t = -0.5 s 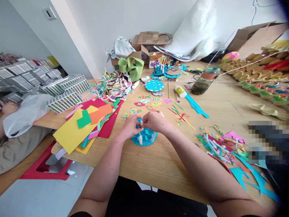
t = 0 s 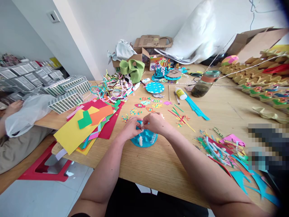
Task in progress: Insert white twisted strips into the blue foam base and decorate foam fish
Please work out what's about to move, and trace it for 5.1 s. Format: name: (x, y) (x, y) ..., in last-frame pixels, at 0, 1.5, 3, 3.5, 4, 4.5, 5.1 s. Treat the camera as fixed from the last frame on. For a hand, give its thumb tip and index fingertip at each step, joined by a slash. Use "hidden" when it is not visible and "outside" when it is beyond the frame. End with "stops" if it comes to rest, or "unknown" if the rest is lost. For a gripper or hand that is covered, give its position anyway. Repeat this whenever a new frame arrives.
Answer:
right hand: (144, 126)/(144, 127) (143, 123)/(141, 124) (145, 120)/(143, 120) (143, 123)/(142, 124) (142, 125)/(141, 125) (144, 124)/(143, 126) (145, 124)/(144, 126)

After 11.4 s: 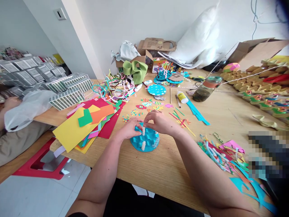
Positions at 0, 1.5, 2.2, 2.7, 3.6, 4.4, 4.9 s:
white twisted strip: hidden (164, 125) (167, 125) (159, 122) (139, 115) (139, 113) (142, 117)
left hand: (140, 134)/(143, 132) (134, 119)/(138, 117) (134, 118)/(138, 116) (135, 116)/(137, 113) (136, 116)/(136, 117) (142, 121)/(143, 121) (144, 124)/(144, 124)
right hand: (144, 125)/(145, 126) (164, 118)/(167, 121) (167, 117)/(168, 119) (167, 113)/(167, 115) (141, 119)/(142, 120) (142, 110)/(141, 112) (142, 113)/(143, 116)

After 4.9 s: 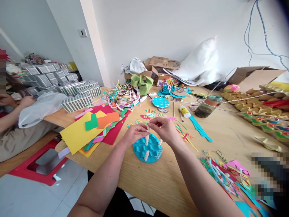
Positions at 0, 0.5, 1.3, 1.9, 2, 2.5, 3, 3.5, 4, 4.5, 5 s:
white twisted strip: (148, 127) (139, 127) (137, 132) (134, 140) stops
left hand: (149, 134)/(149, 133) (141, 134)/(141, 134) (137, 141)/(136, 140) (135, 144)/(135, 144) (135, 144)/(135, 144) (136, 145)/(135, 146) stops
right hand: (148, 123)/(148, 126) (141, 120)/(142, 121) (139, 124)/(140, 127) (139, 135)/(137, 136) (139, 134)/(137, 136) (139, 135)/(137, 137) (140, 134)/(139, 136) (140, 134)/(139, 136) (139, 135)/(139, 137) stops

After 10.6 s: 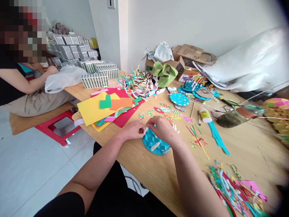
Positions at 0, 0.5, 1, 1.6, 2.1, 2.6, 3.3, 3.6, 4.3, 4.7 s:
left hand: (143, 133)/(143, 134) (144, 132)/(143, 133) (144, 133)/(144, 133) (144, 132)/(142, 134) (144, 132)/(142, 134) (144, 133)/(144, 134) (146, 132)/(147, 128) (146, 133)/(146, 131) (145, 133)/(143, 135) (145, 133)/(143, 134)
right hand: (149, 124)/(147, 127) (149, 126)/(147, 128) (148, 125)/(148, 128) (149, 126)/(148, 128) (148, 126)/(148, 129) (150, 124)/(150, 128) (154, 122)/(151, 123) (149, 127)/(146, 127) (150, 127)/(148, 128) (148, 130)/(147, 129)

